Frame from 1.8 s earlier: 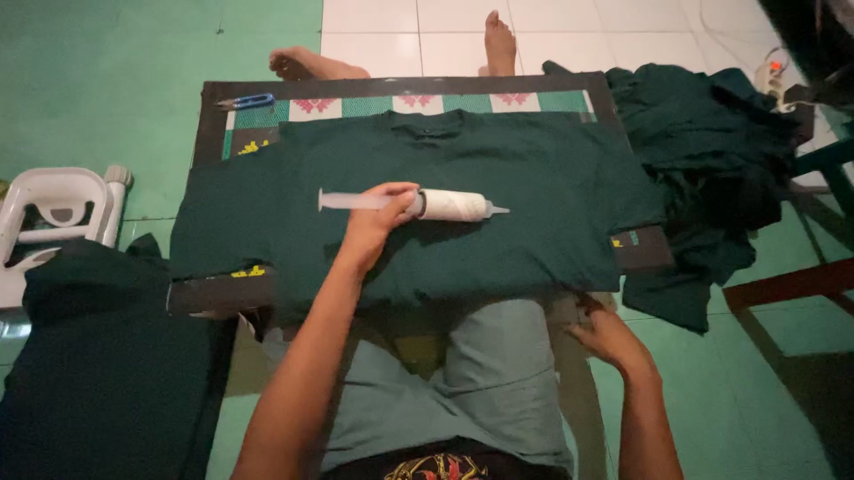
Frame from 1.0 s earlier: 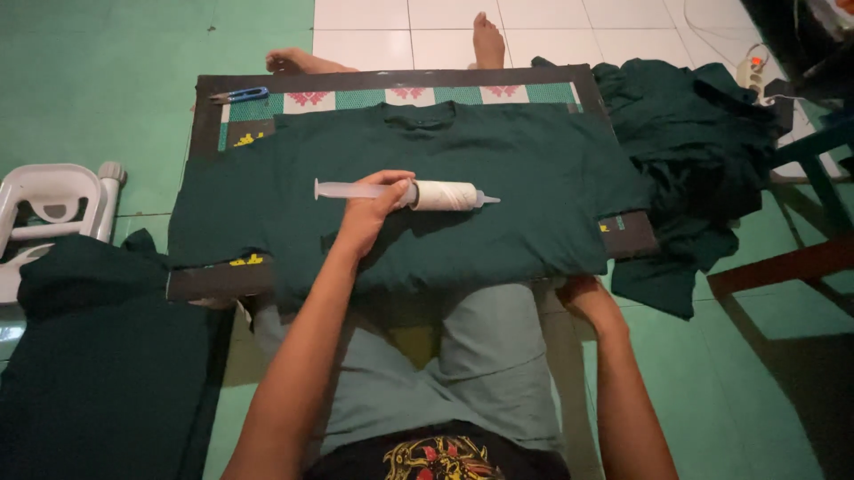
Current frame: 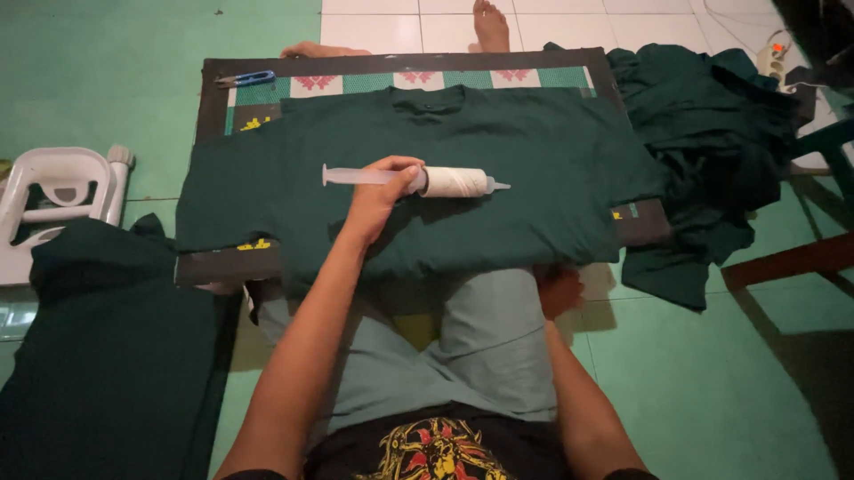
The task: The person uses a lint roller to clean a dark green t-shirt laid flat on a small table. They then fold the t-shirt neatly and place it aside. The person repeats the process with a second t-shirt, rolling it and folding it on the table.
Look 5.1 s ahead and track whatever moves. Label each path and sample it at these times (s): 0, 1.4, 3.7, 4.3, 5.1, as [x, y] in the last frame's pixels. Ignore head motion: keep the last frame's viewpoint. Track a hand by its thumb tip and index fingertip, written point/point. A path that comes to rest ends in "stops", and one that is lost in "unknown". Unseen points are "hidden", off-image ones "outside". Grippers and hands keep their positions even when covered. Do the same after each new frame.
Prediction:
syringe-style lint roller: [431, 181] [433, 177] [589, 151] [583, 196] [563, 180]
left hand: [419, 168]/[423, 162] [420, 168]/[418, 161] [694, 448]/[625, 285] [320, 211]/[284, 175] [351, 200]/[319, 162]
right hand: [552, 266]/[557, 271] [544, 310]/[565, 329] [588, 196]/[597, 179] [593, 233]/[594, 214] [578, 220]/[577, 198]

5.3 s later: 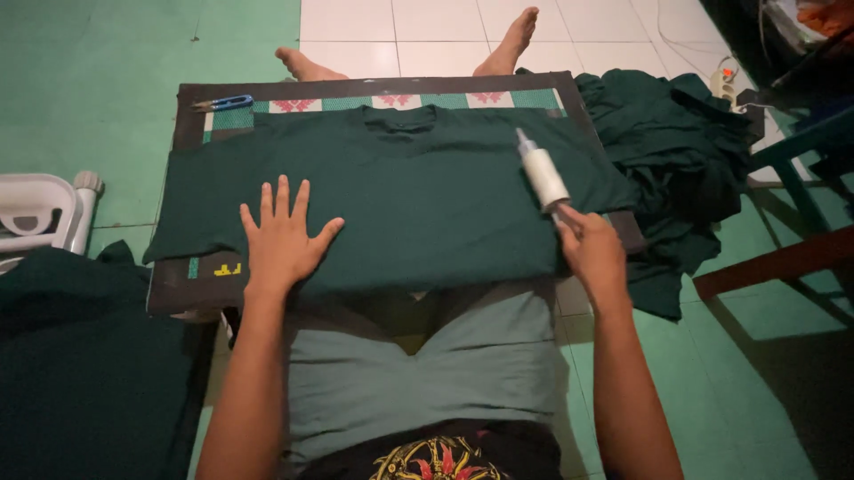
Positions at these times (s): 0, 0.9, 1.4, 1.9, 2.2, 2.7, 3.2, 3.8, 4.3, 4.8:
syringe-style lint roller: [551, 195] [498, 195] stops
right hand: [563, 229]/[563, 213] [517, 210]/[535, 204] [578, 147]/[589, 141] [574, 144]/[573, 129] [591, 146]/[594, 128] [641, 113]/[661, 93] [611, 150]/[614, 163] [573, 130]/[566, 123] [512, 126]/[520, 121] [517, 114]/[525, 114]

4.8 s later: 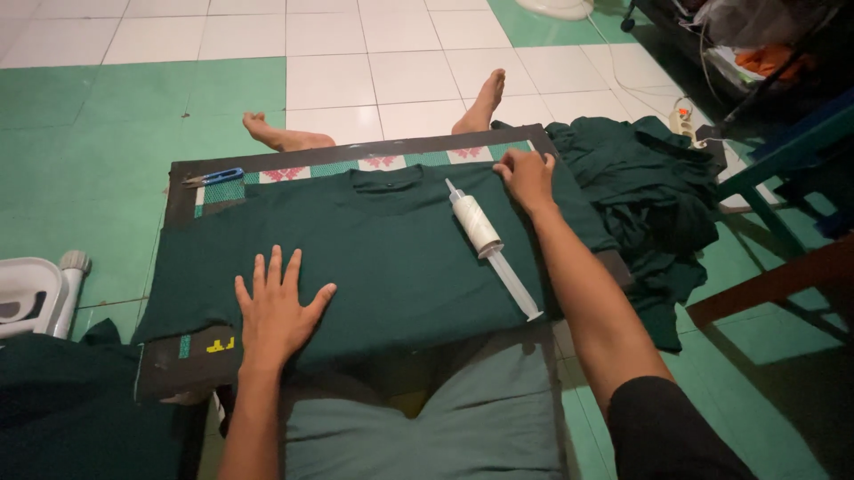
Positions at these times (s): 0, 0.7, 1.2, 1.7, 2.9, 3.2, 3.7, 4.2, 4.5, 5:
syringe-style lint roller: [487, 243] [487, 243] [484, 249] [509, 236] [618, 234] [561, 260] [613, 243] [514, 303] [442, 334] [461, 287]
left hand: [333, 286]/[297, 256] [393, 227]/[363, 193] [403, 242]/[387, 200] [480, 279]/[451, 234] [506, 321]/[496, 254] [564, 362]/[575, 302] [556, 362]/[561, 322] [279, 321]/[258, 288] [272, 321]/[247, 285] [245, 312]/[244, 287]
right hand: [495, 164]/[502, 164] [478, 204]/[477, 178] [491, 290]/[507, 249] [524, 268]/[525, 256] [629, 274]/[629, 254] [586, 300]/[579, 276] [627, 286]/[624, 259] [537, 355]/[526, 318] [471, 388]/[456, 350] [483, 345]/[470, 306]

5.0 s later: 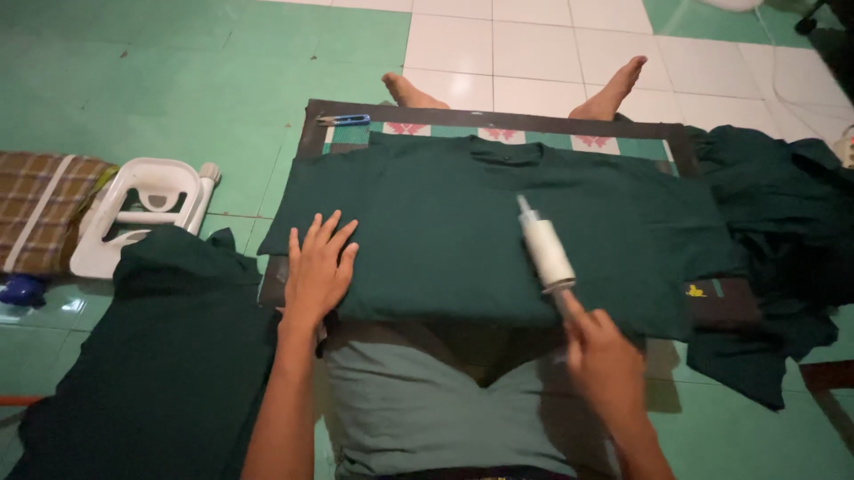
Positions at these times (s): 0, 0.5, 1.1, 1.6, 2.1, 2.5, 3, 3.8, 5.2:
syringe-style lint roller: [555, 273] [461, 301] [426, 296] [470, 218] [392, 253] [456, 197] [396, 221] [386, 216] [548, 176]
left hand: [354, 245]/[355, 223] [354, 246]/[353, 222] [346, 243]/[347, 219] [355, 244]/[345, 221] [351, 248]/[341, 222] [353, 248]/[340, 221] [351, 249]/[333, 220] stops
right hand: [570, 336]/[564, 293] [512, 363]/[490, 323] [473, 365]/[453, 322] [498, 282]/[486, 247] [451, 317]/[425, 276] [484, 258]/[472, 225] [445, 279]/[427, 248] [433, 253]/[409, 228] [563, 221]/[557, 191]

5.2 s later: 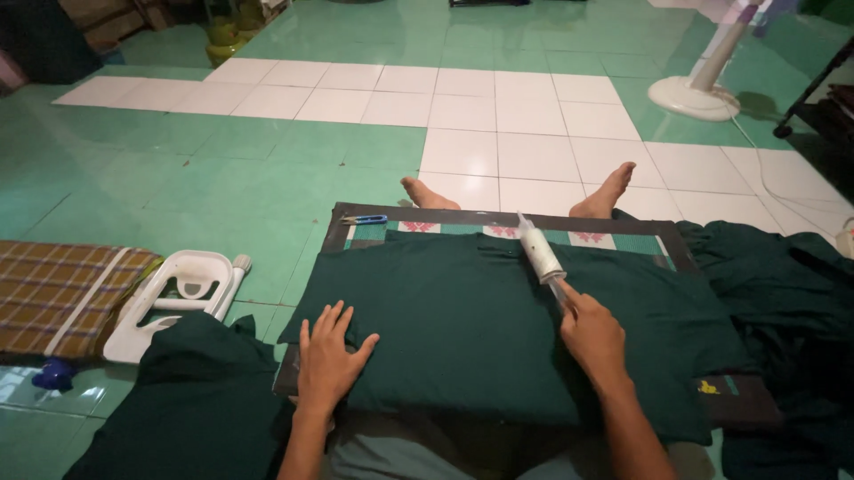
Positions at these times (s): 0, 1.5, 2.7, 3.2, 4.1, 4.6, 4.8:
syringe-style lint roller: [548, 269] [635, 287] [734, 336] [647, 358] [598, 411] [648, 416] [564, 430]
left hand: [376, 338]/[351, 308] [488, 364]/[456, 317] [487, 365]/[454, 318] [483, 362]/[452, 313] stops
right hand: [566, 311]/[558, 283] [653, 331]/[645, 304] [743, 381]/[742, 355] [671, 412]/[666, 375] outside/[615, 435] outside/[660, 452] outside/[577, 450]

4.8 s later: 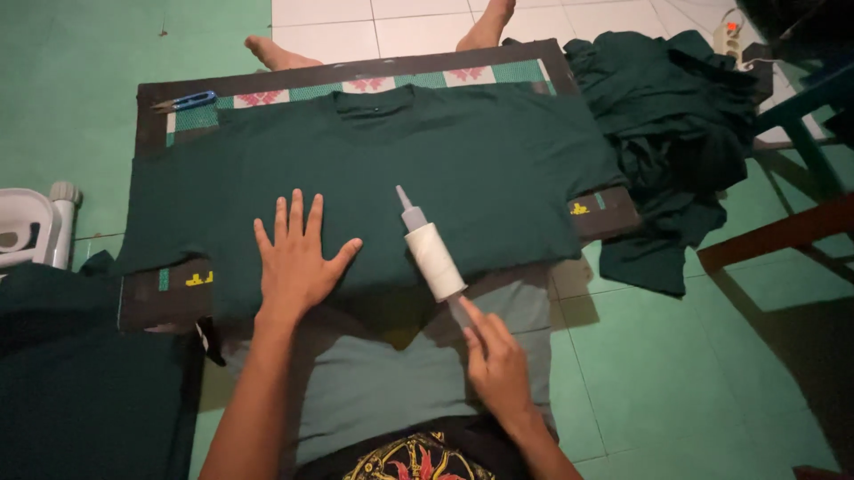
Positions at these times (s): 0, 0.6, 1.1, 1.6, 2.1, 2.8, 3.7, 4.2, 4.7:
syringe-style lint roller: [447, 285] [583, 243] [422, 239] [550, 185] [411, 239] [276, 308] [251, 387] [237, 383] hidden
left hand: [356, 241]/[317, 197] [357, 241]/[316, 197] [359, 244]/[317, 202] [358, 246]/[315, 203] [311, 237]/[323, 203] [262, 313]/[289, 309] [252, 398]/[233, 392] [223, 401]/[185, 410] [324, 151]/[301, 126]
right hand: [470, 331]/[461, 300] [583, 292]/[589, 262] [452, 284]/[438, 259] [562, 233]/[559, 210] [428, 291]/[425, 262] [376, 343]/[368, 336] [379, 320]/[368, 309] [391, 137]/[399, 99] [413, 127]/[439, 98]

